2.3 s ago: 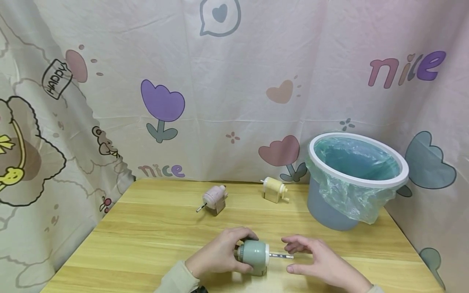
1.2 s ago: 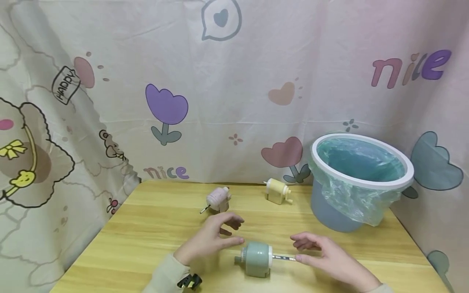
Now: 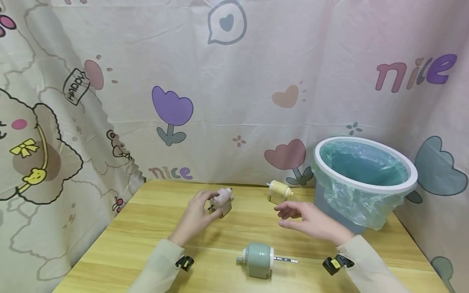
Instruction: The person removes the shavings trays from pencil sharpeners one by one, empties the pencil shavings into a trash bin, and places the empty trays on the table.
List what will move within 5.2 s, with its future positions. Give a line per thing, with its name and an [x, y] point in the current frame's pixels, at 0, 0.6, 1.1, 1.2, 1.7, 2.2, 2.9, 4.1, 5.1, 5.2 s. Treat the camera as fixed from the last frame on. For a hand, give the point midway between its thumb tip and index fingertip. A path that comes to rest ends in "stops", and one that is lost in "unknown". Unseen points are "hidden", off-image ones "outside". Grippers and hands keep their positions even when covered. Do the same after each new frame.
pink pencil sharpener: [222, 200] [221, 200] [222, 199] [222, 200] [225, 201] [234, 202] [245, 205] [262, 204] [268, 208] [268, 208]
clear plastic shavings tray: hidden hidden hidden hidden hidden hidden [241, 215] [254, 215] [259, 219] [260, 219]
left hand: [215, 204] [213, 202] [213, 202] [214, 203] [217, 203] [226, 203] [235, 206] [249, 211] [256, 217] [255, 217]
right hand: [273, 218] [255, 207] [242, 202] [242, 203] [242, 205] [244, 201] [250, 205] [263, 208] [269, 213] [269, 213]

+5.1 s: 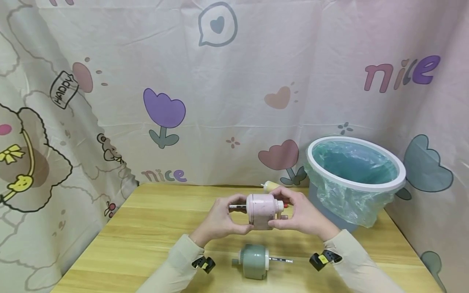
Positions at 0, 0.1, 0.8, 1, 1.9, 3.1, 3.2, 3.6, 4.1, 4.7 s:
pink pencil sharpener: [262, 209] [262, 209] [271, 207] [273, 207] [284, 208] [288, 220] stops
clear plastic shavings tray: [254, 221] [254, 221] [252, 216] [251, 214] [246, 210] [249, 210] [249, 210] [251, 206] [258, 201] [269, 195]
left hand: [250, 218] [250, 218] [243, 216] [240, 216] [235, 215] [237, 215] [238, 214] [240, 210] [246, 205] [257, 199]
right hand: [264, 214] [263, 214] [272, 211] [274, 210] [285, 212] [288, 224] [288, 224] [293, 220] [302, 221] [349, 204]

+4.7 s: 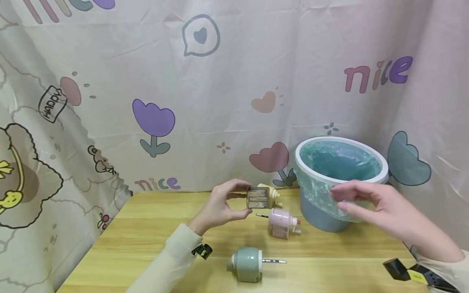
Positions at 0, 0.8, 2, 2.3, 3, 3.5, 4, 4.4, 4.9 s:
clear plastic shavings tray: [259, 197] [275, 180] [305, 149] [309, 151] [313, 158] hidden hidden hidden [319, 147]
left hand: [247, 201] [264, 183] [300, 149] [307, 150] [314, 156] [318, 155] [322, 154] [322, 149] [324, 147]
right hand: [334, 202] [382, 170] stops

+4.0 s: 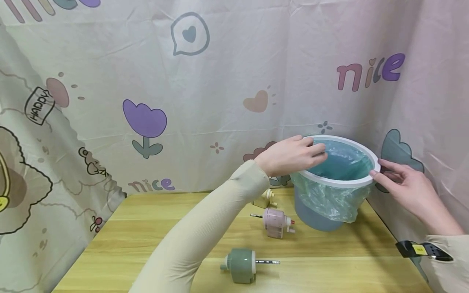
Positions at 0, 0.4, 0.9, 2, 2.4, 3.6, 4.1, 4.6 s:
clear plastic shavings tray: hidden hidden [312, 147] hidden hidden [261, 162] [231, 185] [217, 202]
left hand: [315, 154] [315, 149] [317, 147] [327, 156] [325, 159] [251, 164] [220, 188] [205, 206]
right hand: [374, 168] [374, 168] [375, 167] [374, 166] [374, 166] [367, 167] [324, 188] [283, 213]

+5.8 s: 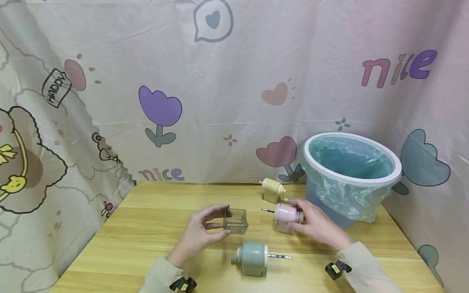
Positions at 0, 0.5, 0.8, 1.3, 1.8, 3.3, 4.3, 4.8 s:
pink pencil sharpener: [287, 217] [287, 218] [289, 217] [292, 224] [285, 231] [272, 241] stops
clear plastic shavings tray: [236, 221] [236, 218] [236, 218] [243, 224] [250, 231] [252, 249] stops
left hand: [224, 222] [225, 219] [225, 218] [231, 224] [238, 231] [251, 248] [252, 251] [252, 247]
right hand: [284, 216] [284, 217] [288, 214] [293, 221] [286, 228] [272, 239] stops

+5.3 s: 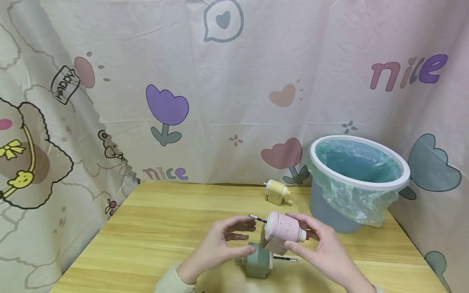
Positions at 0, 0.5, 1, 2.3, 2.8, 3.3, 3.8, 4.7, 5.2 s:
pink pencil sharpener: [282, 232] [292, 222] [293, 228] [292, 237] stops
clear plastic shavings tray: [267, 242] [279, 231] [282, 235] [283, 245] stops
left hand: [251, 237] [246, 231] [246, 231] [245, 230] [244, 228] [240, 225] stops
right hand: [282, 231] [292, 222] [292, 229] [291, 241] [296, 223] [287, 208] [280, 195] [275, 190] [272, 191]

